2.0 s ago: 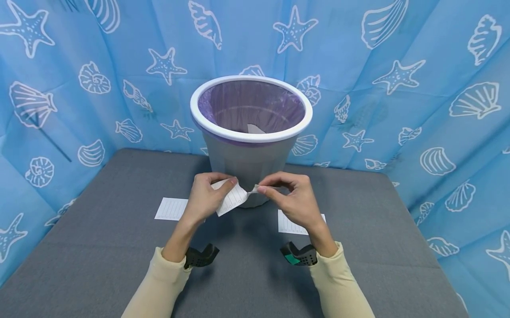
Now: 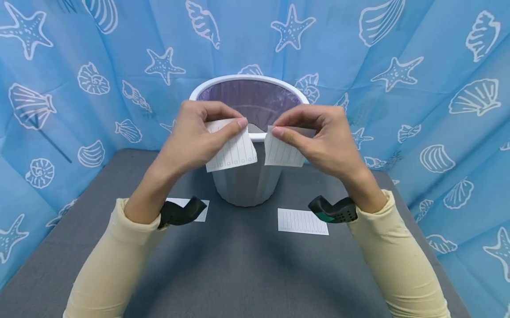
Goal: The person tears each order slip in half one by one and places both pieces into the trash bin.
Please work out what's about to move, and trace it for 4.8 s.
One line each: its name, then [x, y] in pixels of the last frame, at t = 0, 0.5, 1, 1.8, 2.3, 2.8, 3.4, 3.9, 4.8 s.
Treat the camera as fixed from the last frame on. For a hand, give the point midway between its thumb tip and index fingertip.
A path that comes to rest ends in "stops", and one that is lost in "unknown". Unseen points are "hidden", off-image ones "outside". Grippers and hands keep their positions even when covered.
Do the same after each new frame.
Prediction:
white paper order slip: [237, 150] [238, 94] [238, 75] hidden hidden hidden hidden hidden hidden
left hand: [251, 124] [253, 66] [249, 48] [246, 65] [246, 95] [249, 146] [244, 181] [236, 186] [187, 196]
right hand: [280, 131] [276, 77] [271, 57] [273, 75] [279, 104] [286, 154] [278, 186] [271, 192] [254, 203]

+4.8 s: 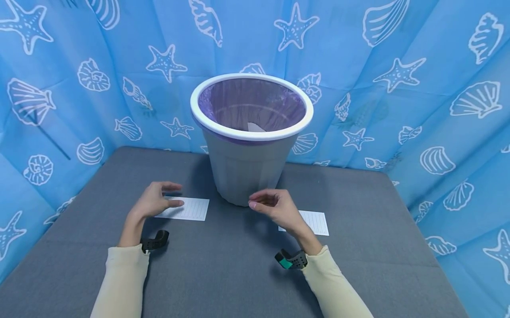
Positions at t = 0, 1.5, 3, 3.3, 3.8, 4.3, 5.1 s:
white paper order slip: [185, 208] [229, 228] [245, 221] [244, 222] [243, 218] [243, 214] [225, 209]
left hand: [187, 195] [232, 216] [249, 210] [248, 209] [247, 207] [242, 203] [233, 198]
right hand: [255, 203] [246, 212] [253, 211] [252, 210] [253, 209] [257, 204] [263, 199]

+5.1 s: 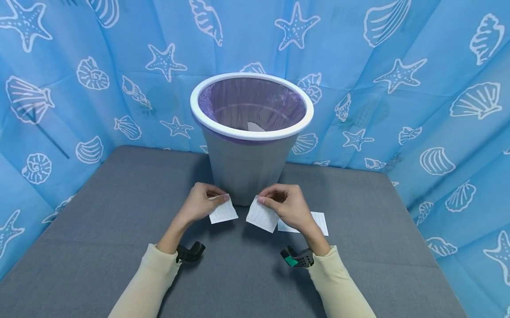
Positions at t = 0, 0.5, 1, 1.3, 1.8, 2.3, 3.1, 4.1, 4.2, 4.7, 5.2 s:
white paper order slip: [225, 210] [225, 210] [229, 196] [231, 174] [233, 125] [237, 80] hidden hidden hidden hidden hidden
left hand: [233, 198] [238, 196] [246, 178] [246, 154] [249, 101] [254, 53] [253, 53] [250, 120] [247, 131] [244, 175] [258, 193]
right hand: [263, 199] [266, 195] [274, 178] [277, 161] [284, 112] [282, 64] [276, 62] [294, 123] [295, 134] [300, 183] [308, 191]

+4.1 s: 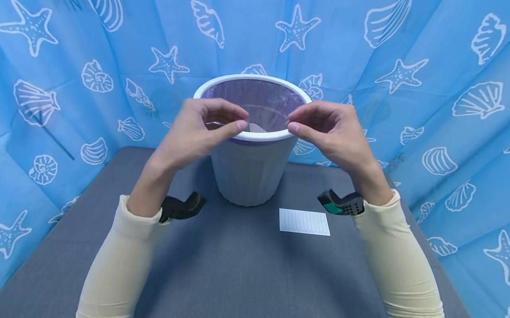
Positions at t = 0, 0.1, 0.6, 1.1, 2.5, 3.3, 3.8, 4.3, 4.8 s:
white paper order slip: [304, 222] [304, 222] [304, 222] [304, 222] [299, 224] [282, 231] [269, 216] [261, 202] [258, 203]
left hand: [252, 122] [249, 132] [246, 176] [260, 194] [285, 217] [279, 221] [270, 203] [261, 189] [259, 191]
right hand: [295, 124] [296, 135] [301, 183] [309, 192] [309, 220] [289, 221] [276, 206] [268, 191] [265, 193]

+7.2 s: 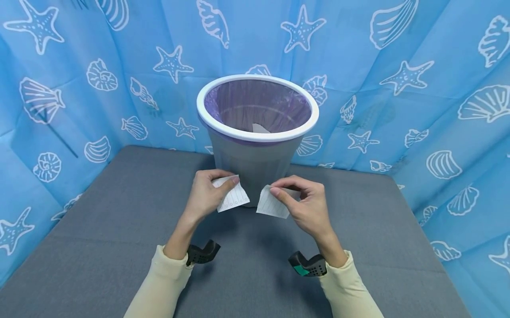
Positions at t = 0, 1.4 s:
white paper order slip: [234, 196] [228, 187]
left hand: [243, 178] [238, 167]
right hand: [277, 189] [287, 182]

